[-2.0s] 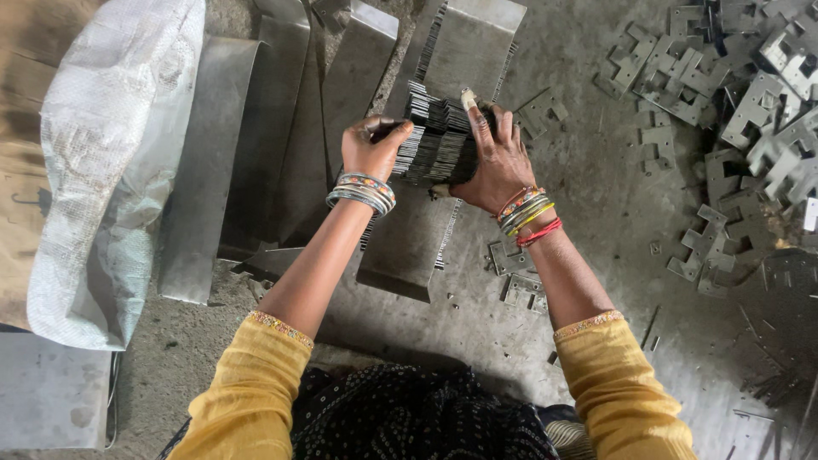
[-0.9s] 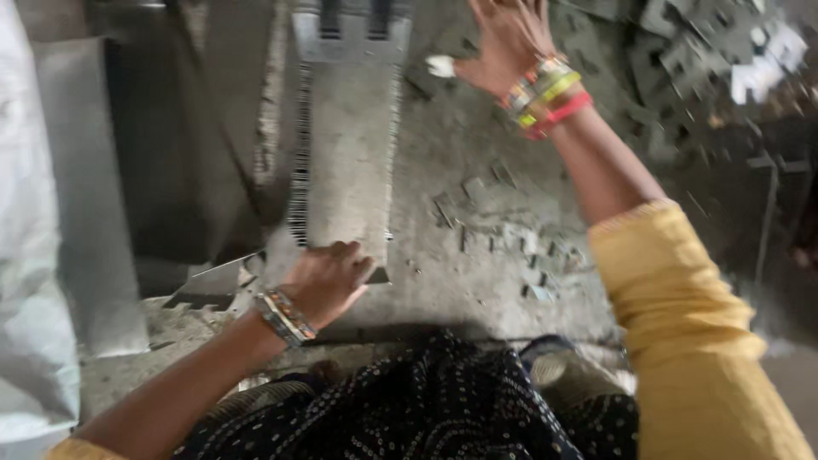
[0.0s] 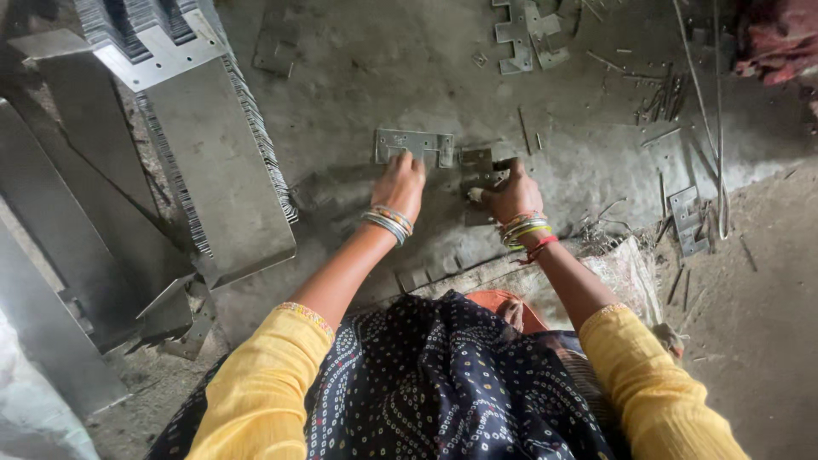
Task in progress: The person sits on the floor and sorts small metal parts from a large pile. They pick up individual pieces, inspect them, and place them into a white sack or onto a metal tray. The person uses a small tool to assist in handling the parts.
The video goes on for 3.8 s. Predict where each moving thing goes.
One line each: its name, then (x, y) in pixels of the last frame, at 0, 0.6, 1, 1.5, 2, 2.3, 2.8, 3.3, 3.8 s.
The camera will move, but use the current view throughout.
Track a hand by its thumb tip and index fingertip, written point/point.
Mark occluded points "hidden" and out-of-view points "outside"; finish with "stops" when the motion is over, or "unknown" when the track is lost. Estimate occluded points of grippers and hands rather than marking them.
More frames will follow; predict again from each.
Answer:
notched metal plate: (478, 183) (447, 229) (472, 178) (677, 186) (655, 201) (674, 152) (589, 114) (482, 112) (416, 118)
notched metal plate: (428, 272) (415, 253) (435, 257) (406, 205) (403, 172) (411, 156) (429, 125) (439, 113) (378, 136)
notched metal plate: (689, 221) (689, 221) (689, 221) (689, 221) (689, 221) (597, 151) (514, 122) stops
left hand: (419, 183)/(417, 169) (412, 248)/(409, 236) (441, 272)/(432, 239) (408, 212)/(399, 201) (403, 186)/(390, 179) (414, 169)/(404, 162) (403, 134)/(387, 127) (417, 128)/(414, 123) (18, 186)/outside
right hand: (479, 194)/(501, 170) (460, 231)/(452, 222) (491, 185)/(490, 170) (672, 190)/(675, 177) (663, 213)/(678, 193) (672, 152)/(677, 132) (592, 126)/(597, 105) (488, 146)/(498, 124) (431, 138)/(434, 116)

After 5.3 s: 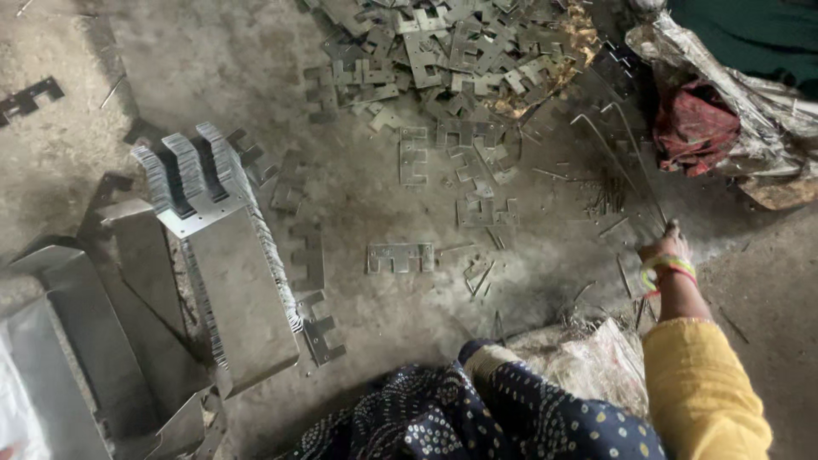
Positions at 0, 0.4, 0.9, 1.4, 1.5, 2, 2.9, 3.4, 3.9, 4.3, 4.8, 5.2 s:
bent wire hook tool: (633, 166) (627, 194) (521, 58) (432, 24) (429, 41) (423, 142) (509, 136) (413, 75) (440, 128) (474, 134) (353, 149) (473, 200)
left hand: (128, 335)/(57, 296) (279, 385)/(274, 312) (287, 372)/(278, 312) (295, 367)/(281, 308) (292, 369)/(282, 310) (296, 361)/(283, 302) (295, 370)/(290, 304) (284, 380)/(281, 314) (288, 386)/(282, 325) (287, 386)/(279, 322) (278, 401)/(271, 341) (283, 386)/(277, 337)
right hand: (640, 248)/(677, 218) (643, 271)/(655, 269) (521, 122)/(537, 103) (448, 91)/(453, 91) (458, 120)/(460, 116) (488, 248)/(489, 222) (522, 225)/(534, 200) (458, 165)/(459, 131) (497, 188)/(497, 173) (555, 225)/(553, 190) (436, 201)/(428, 180) (575, 249)/(563, 229)

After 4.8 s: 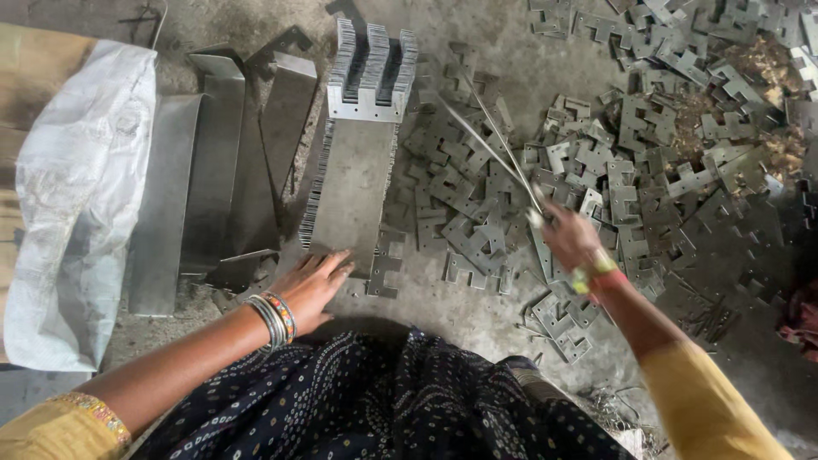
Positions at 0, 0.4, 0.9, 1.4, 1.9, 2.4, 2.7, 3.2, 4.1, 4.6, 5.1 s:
bent wire hook tool: (492, 141) (560, 242) (550, 241) (521, 140) (584, 223) (721, 281) (741, 239) stops
loose bunch of notched metal plates: hidden hidden hidden hidden hidden hidden hidden (496, 193) (491, 231) (492, 224) (484, 229)
left hand: (328, 316)/(349, 263) (339, 306)/(355, 263) (359, 309)/(368, 289) (380, 310)/(388, 295) (428, 286)/(428, 271) (506, 210)/(502, 191) (511, 196)/(522, 192) (507, 186)/(502, 188) (502, 244)/(495, 233) (505, 227)/(480, 215) (473, 206)/(467, 202)
right hand: (542, 226)/(544, 203) (647, 339)/(644, 314) (622, 323)/(623, 311) (557, 200)/(560, 175) (631, 348)/(637, 317) (682, 380)/(703, 367) (649, 307)/(653, 287) (593, 244)/(602, 231) (622, 207)/(634, 187) (557, 216)/(577, 198) (540, 215)/(558, 198)

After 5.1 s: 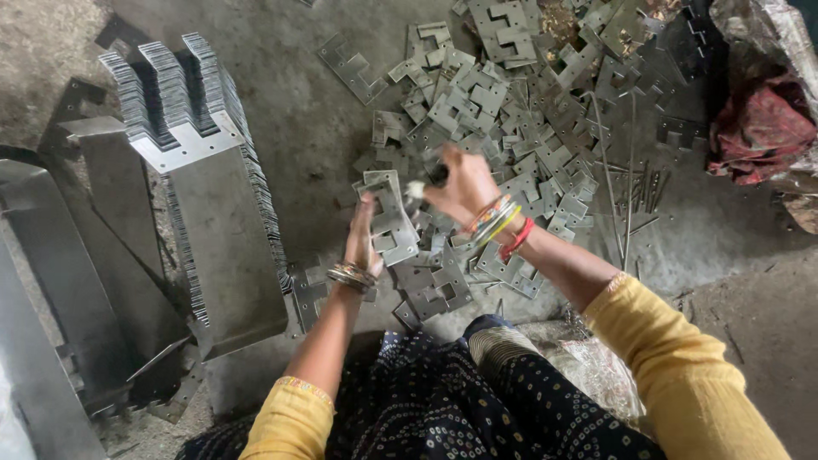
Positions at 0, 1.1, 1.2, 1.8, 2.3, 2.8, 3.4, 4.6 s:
loose bunch of notched metal plates: (387, 217) (385, 221) (383, 218) (406, 224) (399, 220) (401, 225) (412, 228) (418, 233)
left hand: (361, 203)/(362, 193) (378, 209)/(388, 205) (376, 214)/(385, 208) (407, 223)/(399, 208) (390, 216)/(413, 214) (378, 205)/(397, 202) (394, 211)/(406, 210) (401, 214)/(408, 206)
right hand: (432, 184)/(445, 158) (487, 131)/(469, 103) (494, 125)/(471, 98) (495, 112)/(503, 85) (497, 119)/(504, 87) (478, 174)/(453, 153) (483, 195)/(472, 166) (503, 201)/(494, 190)

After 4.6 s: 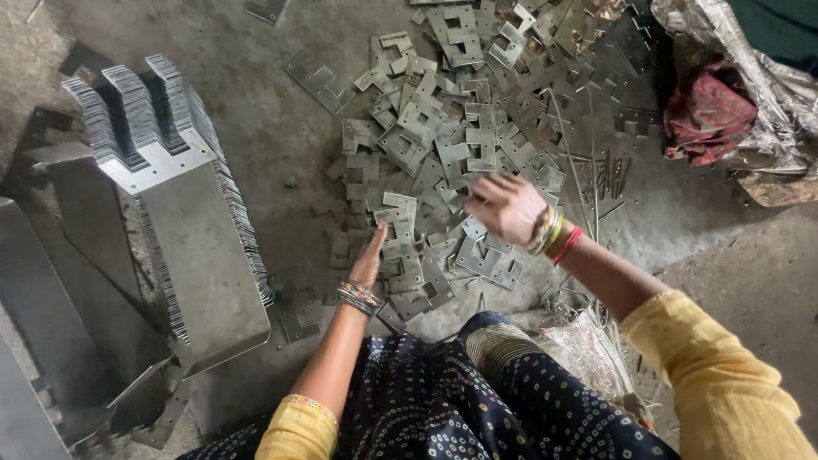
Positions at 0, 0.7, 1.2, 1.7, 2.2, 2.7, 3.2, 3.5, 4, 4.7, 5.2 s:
loose bunch of notched metal plates: (397, 243) (396, 232) (389, 240) (383, 251) (380, 247) (378, 238) (371, 236) (364, 240) (358, 241) (355, 244) (350, 239)
left hand: (378, 225)/(386, 216) (373, 222)/(378, 218) (356, 221)/(396, 223) (364, 233)/(377, 231) (372, 240)/(385, 237) (352, 226)/(376, 224) (343, 231)/(355, 219) (345, 233)/(351, 224) (327, 234)/(351, 227) (335, 241)/(353, 232) (332, 240)/(349, 220)
right hand: (479, 207)/(469, 197) (466, 190)/(465, 173) (482, 153)/(475, 139) (440, 130)/(407, 112) (452, 139)/(428, 109) (439, 165)/(429, 151) (439, 189)/(459, 151) (454, 175)/(460, 148) (445, 152)/(424, 127) (398, 105)/(433, 90) (417, 130)/(414, 118)

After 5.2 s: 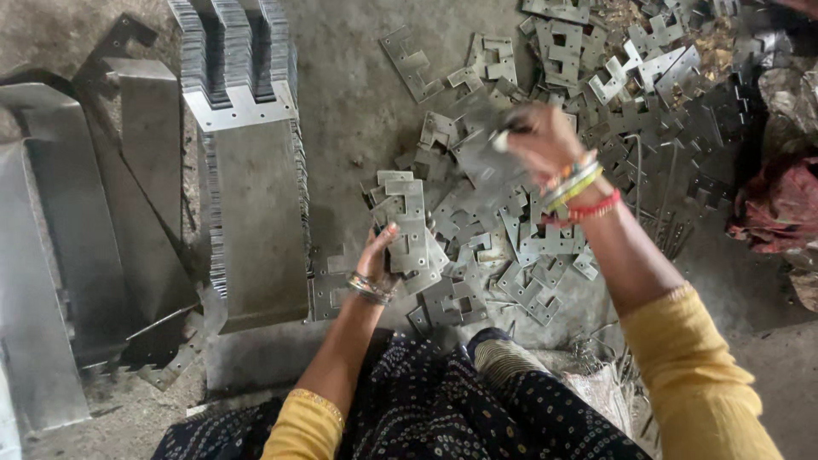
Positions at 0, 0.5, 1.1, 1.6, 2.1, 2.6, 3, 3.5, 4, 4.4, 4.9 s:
loose bunch of notched metal plates: (406, 230) (379, 236) (388, 243) (361, 248) (367, 243) (373, 244) (388, 235) stops
left hand: (392, 226)/(409, 211) (359, 227)/(377, 222) (360, 236)/(383, 230) (346, 245)/(361, 232) (349, 239)/(373, 232) (359, 244)/(374, 242) (344, 225)/(388, 222) (358, 223)/(398, 221) (355, 228)/(398, 220) (358, 229)/(402, 225) (352, 228)/(391, 218)
right hand: (500, 143)/(499, 130) (471, 218)/(445, 204) (445, 211)/(412, 198) (440, 213)/(402, 192) (431, 182)/(425, 152) (450, 180)/(454, 156) (481, 209)/(462, 185) (495, 204)/(479, 191) (489, 170)/(494, 150) (475, 173)/(484, 143) (441, 208)/(458, 174)

